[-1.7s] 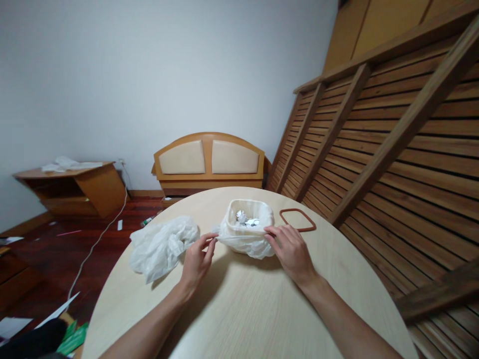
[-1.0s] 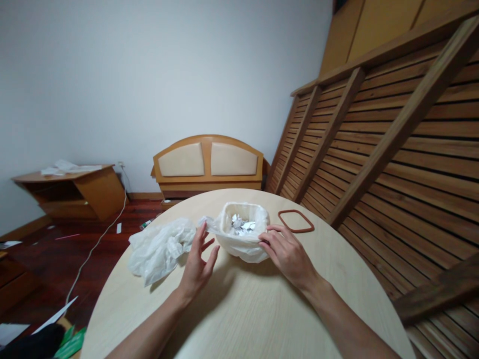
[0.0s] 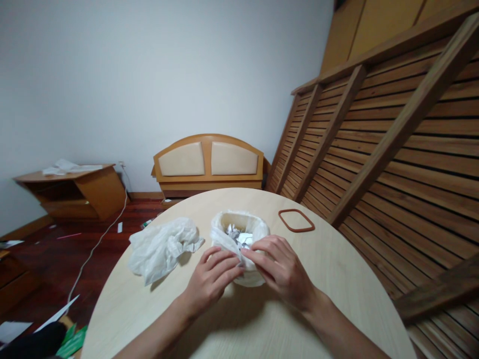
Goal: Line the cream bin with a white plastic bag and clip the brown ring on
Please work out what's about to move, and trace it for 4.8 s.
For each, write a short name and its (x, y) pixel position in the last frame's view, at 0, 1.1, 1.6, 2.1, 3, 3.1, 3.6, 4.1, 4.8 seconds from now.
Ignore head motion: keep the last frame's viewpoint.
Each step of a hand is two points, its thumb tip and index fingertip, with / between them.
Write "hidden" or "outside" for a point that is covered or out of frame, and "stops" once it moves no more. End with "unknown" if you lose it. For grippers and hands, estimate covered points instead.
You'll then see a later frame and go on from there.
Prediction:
cream plastic bin: (242, 249) (241, 251) (248, 264) (246, 259) (235, 243) (235, 243) (235, 242) (238, 245) (247, 249)
white plastic bag with paper scraps: (239, 244) (240, 247) (252, 261) (250, 256) (243, 239) (242, 238) (246, 240) (249, 250) (257, 262)
left hand: (232, 273)/(244, 270) (232, 273)/(248, 267) (257, 305)/(267, 301) (252, 293)/(262, 287) (227, 261)/(238, 257) (224, 259)/(235, 254) (228, 265)/(244, 259) (235, 277)/(248, 274) (244, 292)/(256, 287)
right hand: (255, 259)/(241, 252) (264, 256)/(253, 254) (263, 262)/(249, 258) (270, 250)/(261, 250) (276, 255)/(269, 256) (273, 258)/(266, 258) (247, 293)/(236, 294) (285, 222)/(280, 211) (279, 230)/(272, 224)

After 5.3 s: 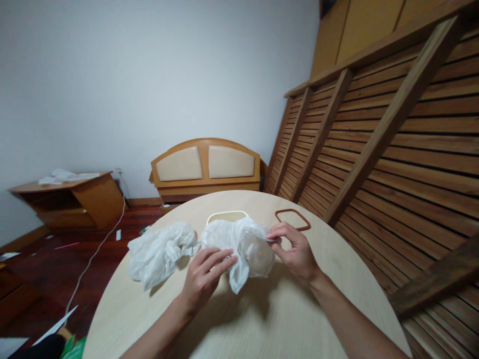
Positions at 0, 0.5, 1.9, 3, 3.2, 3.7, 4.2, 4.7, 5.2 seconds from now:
white plastic bag with paper scraps: (242, 249) (234, 239) (237, 244) (240, 240) (241, 238) (242, 240) (241, 246) (247, 242) (261, 239)
left hand: (223, 264)/(236, 258) (224, 258)/(233, 247) (200, 243)/(199, 234) (215, 256)/(218, 256) (227, 267)/(231, 264) (232, 271)/(238, 254) (233, 269)/(239, 270) (217, 254)/(219, 236) (218, 246)/(224, 238)
right hand: (270, 239)/(268, 240) (243, 269)/(236, 257) (270, 239)/(263, 238) (246, 277)/(244, 246) (254, 259)/(243, 251) (248, 282)/(241, 287) (239, 293)/(238, 264) (267, 243)/(262, 237) (288, 230)/(276, 225)

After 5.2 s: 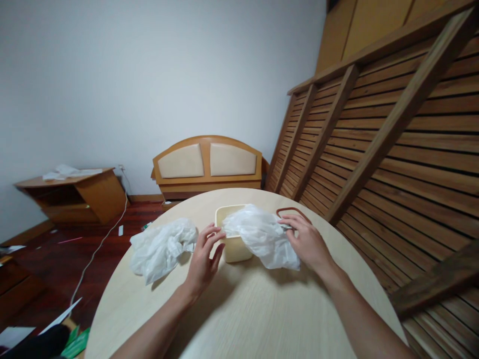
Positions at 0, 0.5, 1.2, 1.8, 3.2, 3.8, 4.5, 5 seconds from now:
cream plastic bin: (235, 236) (238, 235) (241, 237) (240, 233) (238, 234) (237, 233) (221, 223) (221, 221)
white plastic bag with paper scraps: (262, 236) (254, 240) (261, 247) (263, 243) (268, 249) (274, 232) (286, 242) (274, 250)
left hand: (219, 243)/(226, 235) (231, 258)/(239, 259) (234, 262)/(242, 264) (233, 260)/(241, 261) (230, 260)/(241, 259) (228, 256)/(241, 256) (215, 241)/(220, 239) (213, 234)/(213, 216)
right hand: (290, 228)/(278, 223) (255, 264)/(260, 216) (275, 249)/(261, 233) (291, 243)/(269, 236) (273, 242)/(263, 239) (302, 216)/(299, 211) (292, 226)/(283, 220) (281, 233)/(273, 228)

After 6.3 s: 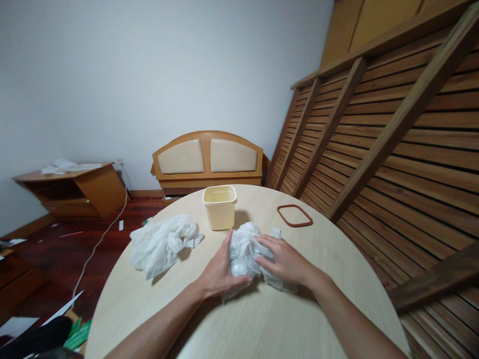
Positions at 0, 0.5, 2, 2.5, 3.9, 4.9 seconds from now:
white plastic bag with paper scraps: (251, 254) (248, 253) (260, 277) (253, 278) (246, 284) (249, 273)
left hand: (246, 276)/(232, 229) (225, 266)/(229, 230) (242, 263)/(242, 248) (234, 247)/(234, 235) (224, 311)/(228, 240) (241, 286)/(241, 263)
right hand: (258, 258)/(249, 238) (270, 260)/(247, 240) (263, 242)/(260, 243) (257, 252)/(246, 240) (247, 264)/(242, 241) (265, 255)/(265, 244)

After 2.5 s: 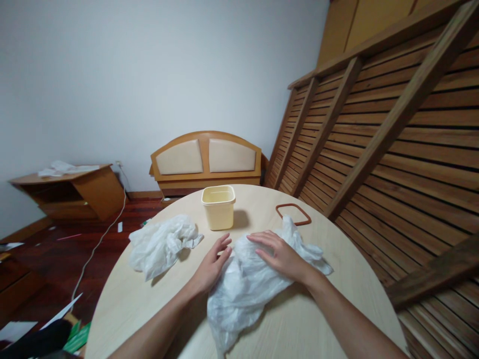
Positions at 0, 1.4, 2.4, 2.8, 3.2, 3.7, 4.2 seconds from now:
white plastic bag with paper scraps: (252, 277) (245, 283) (247, 272) (255, 270) (247, 268) stops
left hand: (233, 247)/(232, 235) (224, 310)/(227, 239) (240, 285)/(240, 262) (251, 312)/(251, 251) (243, 300)/(240, 255) (248, 299)/(243, 257) (240, 296)/(241, 249)
right hand: (255, 251)/(245, 240) (246, 263)/(241, 240) (264, 253)/(263, 243) (290, 226)/(288, 226) (280, 254)/(287, 257) (312, 244)/(303, 248) (295, 233)/(293, 237)

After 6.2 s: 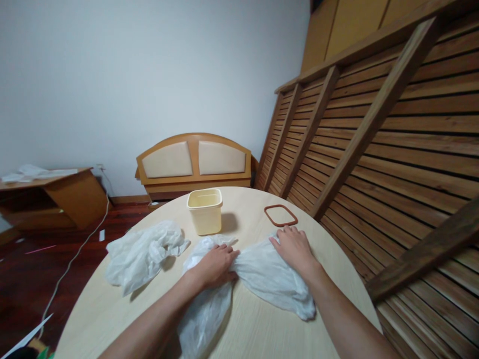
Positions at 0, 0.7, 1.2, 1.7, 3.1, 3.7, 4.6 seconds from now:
white plastic bag with paper scraps: (239, 272) (230, 272) (231, 276) (232, 273) (225, 261) (230, 263) (237, 270)
left hand: (236, 278)/(240, 257) (221, 287)/(230, 252) (231, 274)/(237, 255) (232, 274)/(238, 238) (228, 273)/(238, 249) (230, 282)/(240, 252) (229, 279)/(240, 249)
right hand: (269, 236)/(274, 236) (272, 224)/(271, 223) (267, 242)/(271, 248) (279, 218)/(276, 220) (273, 242)/(271, 236) (285, 252)/(285, 251) (281, 235)/(276, 232)

